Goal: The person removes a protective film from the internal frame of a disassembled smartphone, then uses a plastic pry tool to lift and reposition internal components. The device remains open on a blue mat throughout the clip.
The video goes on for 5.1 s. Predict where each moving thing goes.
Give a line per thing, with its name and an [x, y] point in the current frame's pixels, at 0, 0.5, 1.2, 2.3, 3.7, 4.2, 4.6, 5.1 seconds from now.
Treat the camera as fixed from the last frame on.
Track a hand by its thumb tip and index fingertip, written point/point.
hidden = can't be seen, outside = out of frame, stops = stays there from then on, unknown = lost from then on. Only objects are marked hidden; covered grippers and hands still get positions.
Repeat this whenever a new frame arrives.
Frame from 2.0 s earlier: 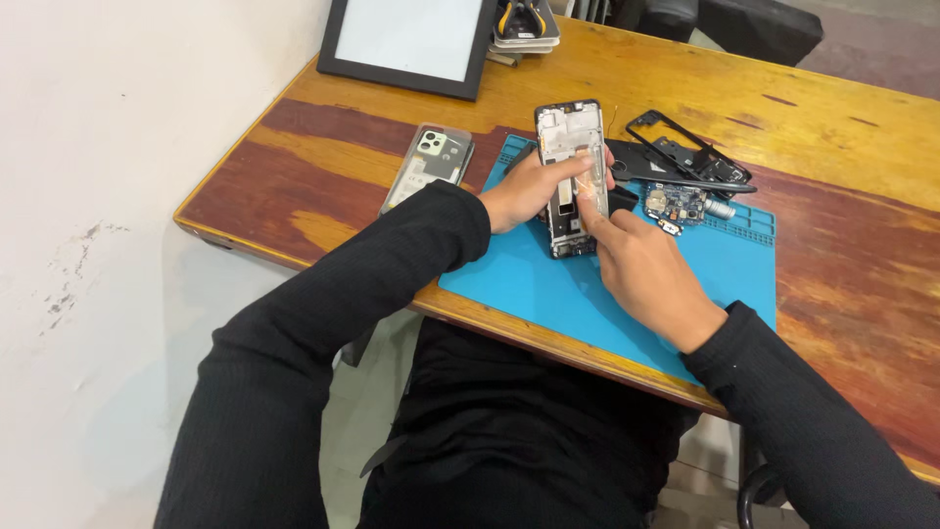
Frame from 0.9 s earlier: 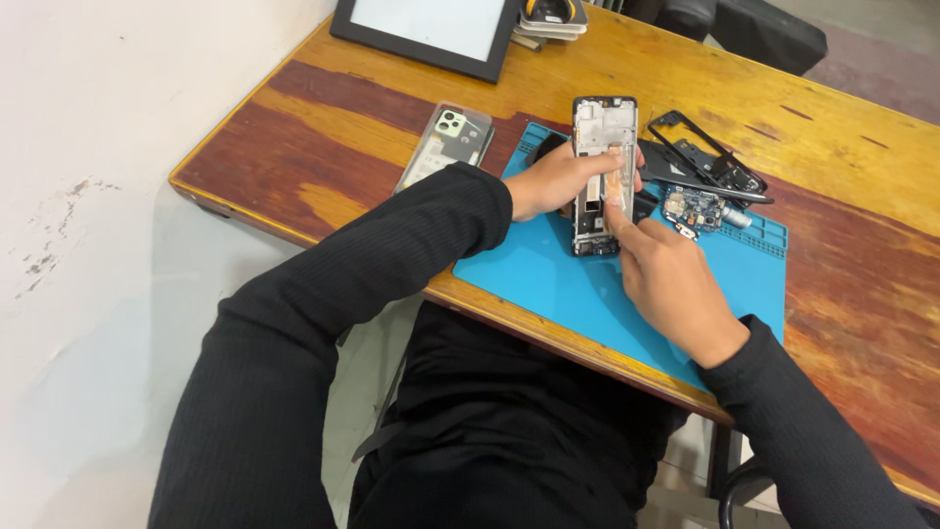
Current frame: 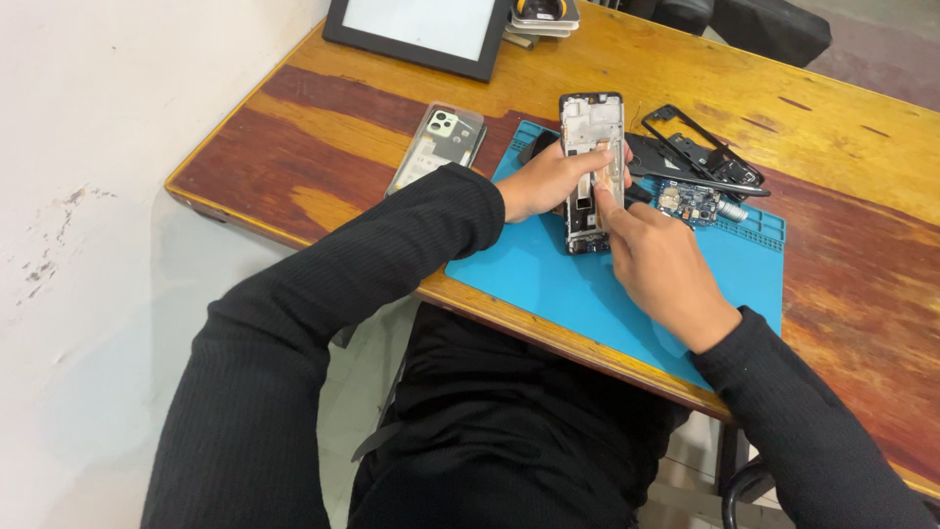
left hand: [609, 154]/[628, 156] [604, 155]/[624, 157] [602, 153]/[622, 154] [602, 153]/[623, 156] [602, 154]/[620, 158] [602, 153]/[623, 157] [603, 154]/[623, 156] [597, 126]/[625, 159]
right hand: [615, 234]/[596, 189] [612, 243]/[591, 198] [608, 243]/[588, 195] [610, 238]/[593, 188] [606, 237]/[591, 185] [612, 235]/[595, 195] [613, 237]/[595, 194] [612, 201]/[630, 193]

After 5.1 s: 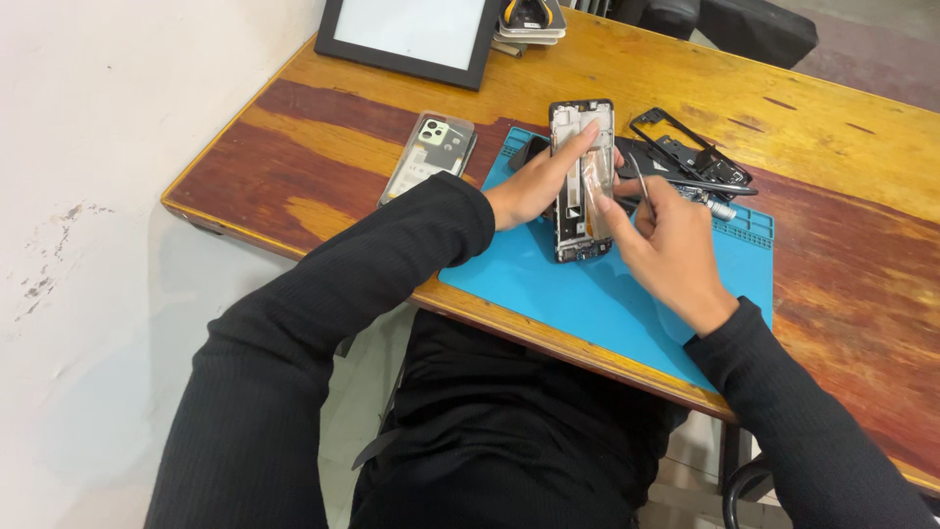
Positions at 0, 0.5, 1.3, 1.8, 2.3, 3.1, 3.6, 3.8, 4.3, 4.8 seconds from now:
disassembled smartphone frame: [583, 181] [592, 193] [598, 196] [587, 192] [586, 197] [584, 190] stops
thin metal pry tool: [642, 182] [654, 178] [639, 178] [667, 171] [661, 175] [657, 174] [655, 184] [650, 187] [637, 201] [648, 184]
left hand: [587, 131]/[616, 162] [595, 148]/[629, 171] [599, 153]/[628, 168] [602, 150]/[619, 149] [610, 185]/[623, 173] [609, 176]/[606, 156] [605, 166]/[617, 154] [607, 166]/[618, 157] [609, 183]/[623, 165] [610, 185]/[620, 166]
right hand: [605, 204]/[622, 196] [608, 198]/[623, 204] [625, 191]/[622, 204] [643, 183]/[649, 205] [632, 185]/[641, 205] [638, 180]/[645, 204] [622, 200]/[632, 202] [607, 213]/[635, 219] [613, 211]/[621, 223] [625, 201]/[619, 200]

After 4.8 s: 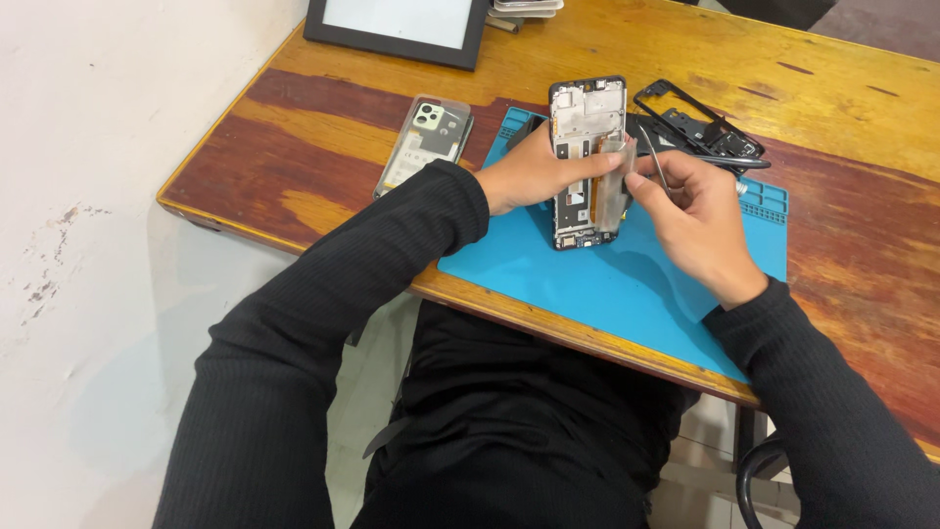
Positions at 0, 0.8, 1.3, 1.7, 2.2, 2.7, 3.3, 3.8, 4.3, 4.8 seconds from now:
disassembled smartphone frame: [587, 163] [596, 165] [597, 166] [597, 166] [594, 167] [598, 167] [594, 168] [583, 140] [581, 119] [615, 92]
thin metal pry tool: [655, 160] [680, 150] [674, 148] [673, 147] [670, 148] [677, 154] [678, 155] [694, 155] [669, 170] [687, 158]
left hand: [616, 163]/[627, 143] [616, 165]/[625, 145] [618, 163]/[630, 146] [617, 164]/[622, 144] [613, 175]/[623, 141] [609, 196]/[627, 147] [612, 190]/[624, 141] [606, 149]/[624, 110] [598, 131]/[614, 96] [619, 188]/[622, 160]
right hand: [632, 179]/[626, 178] [650, 164]/[650, 177] [650, 165]/[653, 171] [651, 163]/[652, 169] [652, 163]/[654, 170] [640, 167]/[654, 174] [648, 159]/[662, 174] [647, 167]/[649, 172] [625, 195]/[625, 189] [644, 173]/[649, 183]

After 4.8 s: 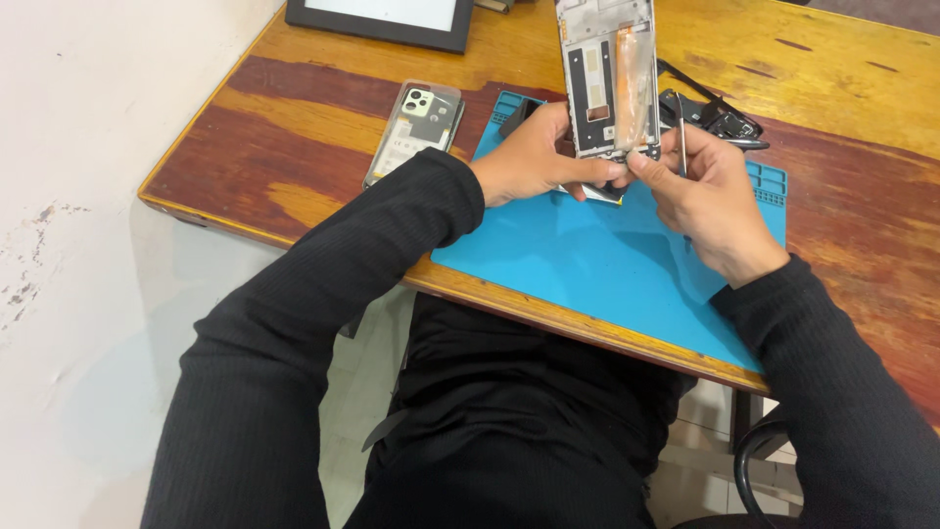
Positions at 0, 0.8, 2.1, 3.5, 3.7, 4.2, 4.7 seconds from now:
disassembled smartphone frame: [609, 73] [589, 92] [588, 124] [567, 107] [574, 103] [588, 100] [595, 100]
thin metal pry tool: [683, 140] [662, 147] [620, 149] hidden hidden hidden hidden
left hand: [614, 172]/[618, 144] [603, 125]/[603, 98] [602, 142]/[595, 118] [598, 116]/[592, 92] [590, 118]/[583, 92] [587, 145]/[587, 85] [596, 150]/[586, 65]
right hand: [640, 157]/[646, 166] [627, 167]/[628, 180] [633, 157]/[637, 167] [613, 198]/[585, 147] [615, 194]/[591, 143] [620, 179]/[601, 138] [615, 168]/[604, 133]

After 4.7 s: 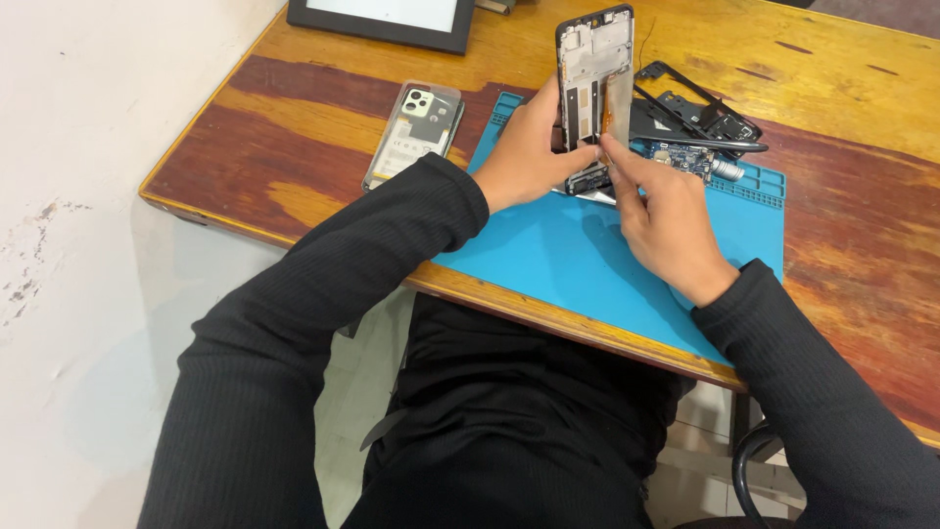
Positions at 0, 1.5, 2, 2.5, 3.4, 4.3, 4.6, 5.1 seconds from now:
disassembled smartphone frame: [595, 101] [597, 119] stops
left hand: [596, 151]/[587, 67] [602, 150]/[592, 72] [598, 159]/[589, 76] [604, 148]/[597, 67] [603, 151]/[590, 76] [601, 155]/[590, 81] [606, 154]/[587, 85] [601, 148]/[594, 88]
right hand: [614, 170]/[604, 134] [622, 177]/[609, 140] stops

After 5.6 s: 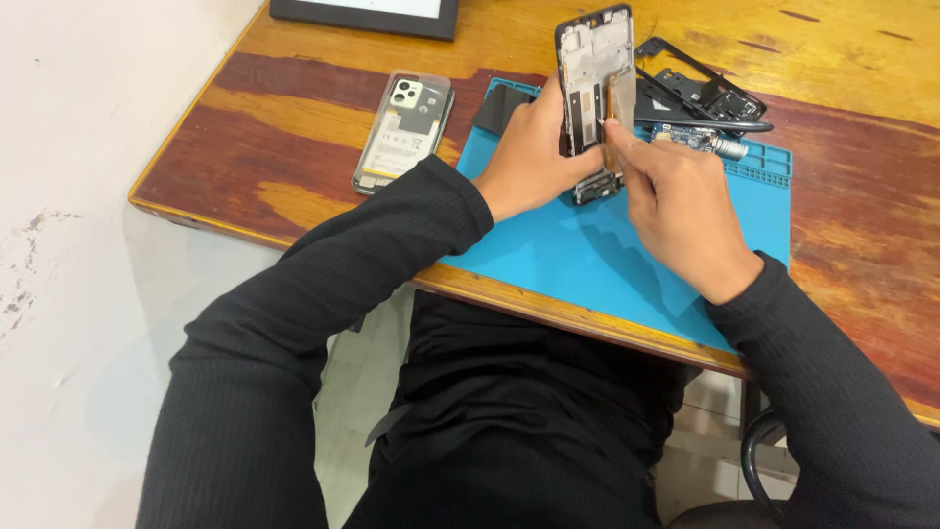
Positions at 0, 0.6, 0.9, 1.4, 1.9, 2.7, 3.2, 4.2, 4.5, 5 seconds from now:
disassembled smartphone frame: [598, 106] [589, 99] [586, 101] [585, 103] [582, 102] [585, 98] [584, 102] [578, 104] [598, 124] [607, 138]
thin metal pry tool: hidden hidden hidden hidden hidden hidden hidden [743, 64] [686, 108] [692, 112]
left hand: [605, 148]/[591, 72] [601, 135]/[587, 67] [595, 137]/[583, 68] [593, 139]/[581, 73] [590, 135]/[579, 65] [593, 131]/[578, 69] [593, 136]/[582, 63] [586, 124]/[578, 74] [604, 146]/[602, 104] [612, 151]/[607, 115]
right hand: [627, 163]/[609, 124] [621, 174]/[599, 132] [618, 176]/[594, 130] [613, 174]/[592, 129] [610, 166]/[592, 121] [615, 164]/[597, 126] [610, 164]/[594, 122] [747, 69]/[735, 102] [721, 85]/[678, 131] [721, 97]/[689, 155]

